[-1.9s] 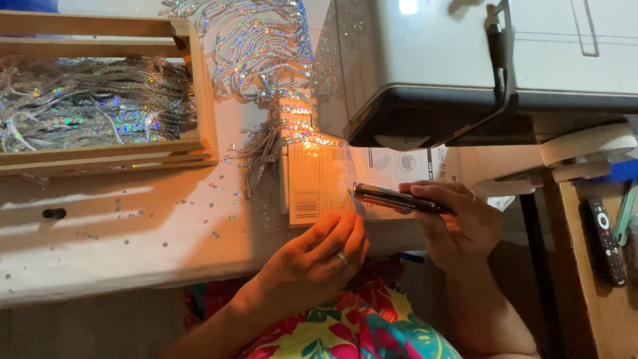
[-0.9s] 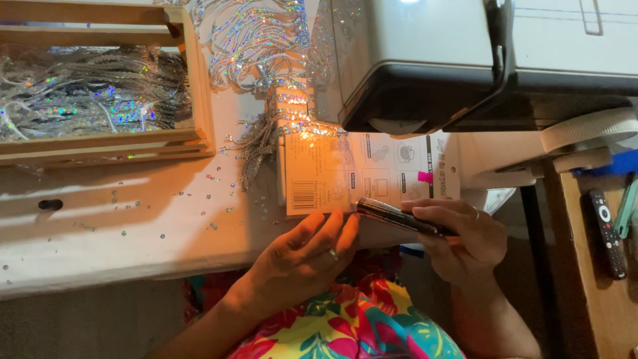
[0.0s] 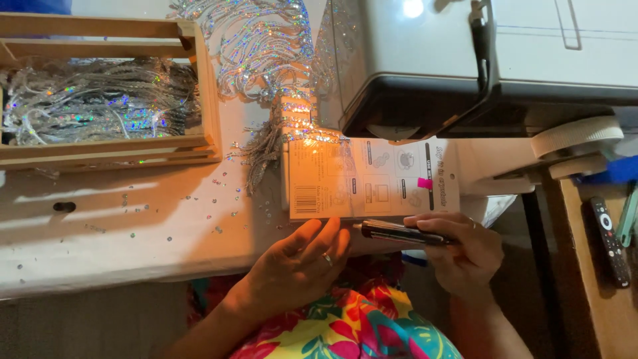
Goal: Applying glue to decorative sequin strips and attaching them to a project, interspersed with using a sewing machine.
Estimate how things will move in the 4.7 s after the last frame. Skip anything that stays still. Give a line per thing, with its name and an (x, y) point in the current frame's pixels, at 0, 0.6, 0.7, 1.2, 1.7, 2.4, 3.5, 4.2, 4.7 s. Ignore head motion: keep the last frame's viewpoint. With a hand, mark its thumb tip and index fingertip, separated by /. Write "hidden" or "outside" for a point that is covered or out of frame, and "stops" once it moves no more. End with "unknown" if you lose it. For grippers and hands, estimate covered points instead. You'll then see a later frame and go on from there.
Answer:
black glue tube: (403, 233) (448, 264) (449, 268) (241, 297) (30, 305) (40, 315) (143, 305) (138, 221) (115, 211)
small black glue cap: (65, 207) (65, 207) (65, 207) (65, 207) (66, 213) (24, 286) (171, 297) (183, 213) (178, 205)
left hand: (335, 251)/(347, 237) (334, 278)/(320, 267) (342, 294)/(329, 271) (266, 311)/(269, 295) (43, 276)/(55, 311) (74, 295)/(61, 335) (143, 313)/(156, 306) (170, 234)/(115, 206) (13, 97)/outside
right hand: (432, 247)/(423, 223) (452, 251)/(437, 238) (445, 270)/(425, 247) (280, 289)/(262, 286) (116, 229)/(52, 219) outside (153, 308)/(189, 300) (195, 263)/(217, 304) unknown

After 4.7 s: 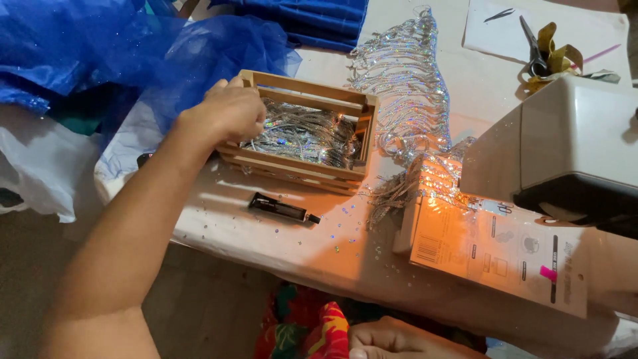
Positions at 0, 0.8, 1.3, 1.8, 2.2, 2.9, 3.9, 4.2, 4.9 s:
silver sequin strip: hidden (275, 95) (399, 285) (393, 287) (406, 288) (424, 289) (434, 294) (437, 296) (447, 290)
left hand: (253, 123)/(244, 134) (254, 64)/(255, 66) (390, 277)/(395, 284) (375, 264)/(368, 268) (401, 299)/(411, 306) (421, 287)/(418, 284) (434, 299)/(427, 292) (439, 300)/(432, 293) (446, 292)/(439, 286)

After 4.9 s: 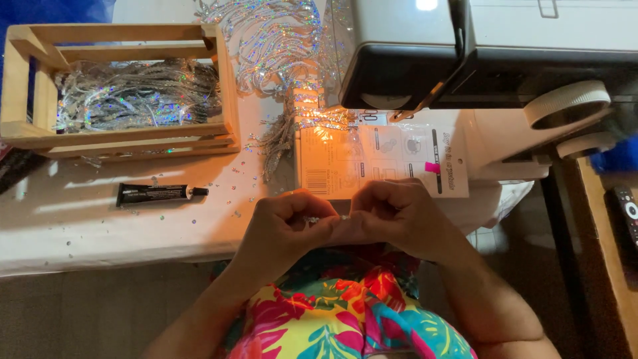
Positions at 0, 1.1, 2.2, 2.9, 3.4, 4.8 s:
silver sequin strip: (342, 217) (342, 141) (348, 127) (351, 128) hidden hidden
left hand: (339, 221)/(336, 216) (318, 140)/(319, 133) (342, 148)/(347, 133) (349, 149)/(349, 133) (351, 149)/(348, 139) (355, 141)/(348, 141)
right hand: (353, 216)/(354, 217) (367, 143)/(376, 150) (381, 138)/(379, 133) (369, 144)/(376, 141) (361, 146)/(384, 156) (373, 144)/(395, 155)

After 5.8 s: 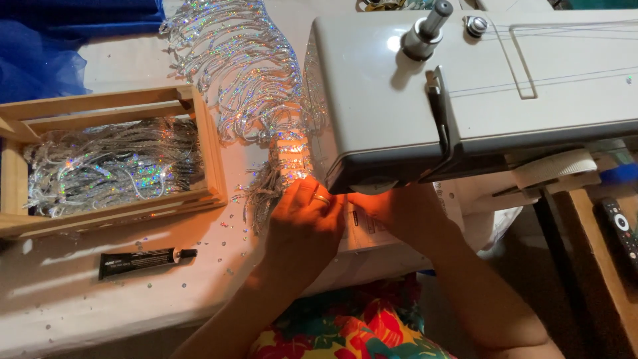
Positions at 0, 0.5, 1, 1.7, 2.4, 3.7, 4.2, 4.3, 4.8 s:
left hand: (343, 198)/(334, 207) (345, 196)/(331, 209) (341, 201)/(332, 213) (338, 198)/(334, 205) (341, 201)/(333, 210) (345, 207)/(332, 196) (344, 210)/(329, 200) (344, 210)/(328, 203) (326, 203)/(315, 195)
right hand: (362, 182)/(384, 197) (363, 182)/(376, 193) (366, 181)/(368, 190) (372, 188)/(364, 190) (383, 192)/(387, 202) (375, 198)/(382, 215) (378, 200)/(384, 218) (376, 197)/(383, 214) (381, 195)/(388, 215)

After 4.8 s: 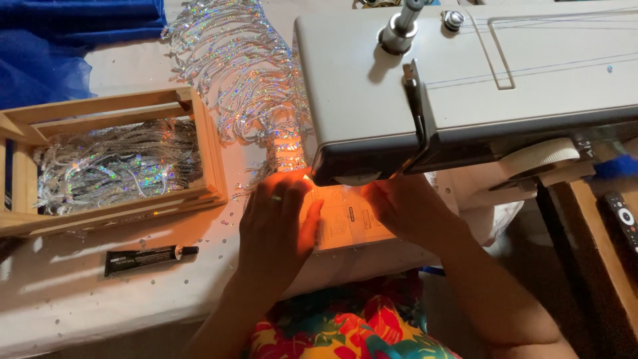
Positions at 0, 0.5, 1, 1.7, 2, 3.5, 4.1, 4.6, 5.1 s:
left hand: (318, 198)/(307, 190) (256, 258)/(240, 267) (227, 337)/outside (117, 304)/outside (69, 278)/(76, 281) (182, 258)/(185, 261) unknown
right hand: (374, 191)/(382, 210) (399, 196)/(388, 186) outside outside outside (318, 340)/(300, 330) outside/(234, 353) (332, 353)/(342, 355) outside

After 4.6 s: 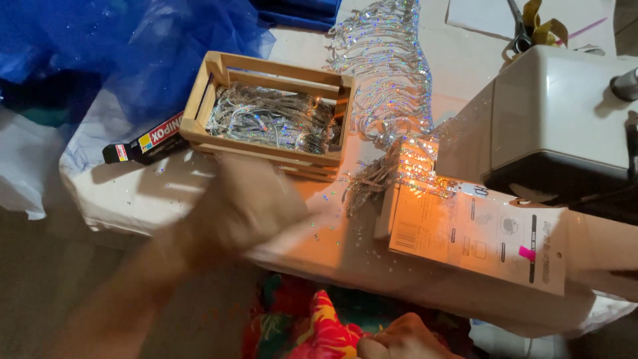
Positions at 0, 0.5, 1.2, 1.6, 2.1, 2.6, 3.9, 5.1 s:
silver sequin strip: hidden (259, 126) (259, 102) (241, 93) (216, 80) (419, 275) (413, 288) (432, 281)
left hand: (323, 233)/(304, 240) (246, 123)/(263, 121) (238, 67)/(244, 69) (237, 91)/(239, 91) (183, 46)/(190, 53) (385, 252)/(396, 240) (409, 294)/(410, 280) (413, 280)/(416, 273)
right hand: (378, 355)/outside (356, 355)/(336, 347) (358, 358)/(345, 345) (352, 349)/(350, 328) (362, 347)/(352, 324) (386, 314)/(374, 242) (425, 295)/(429, 265) (448, 291)/(490, 293)

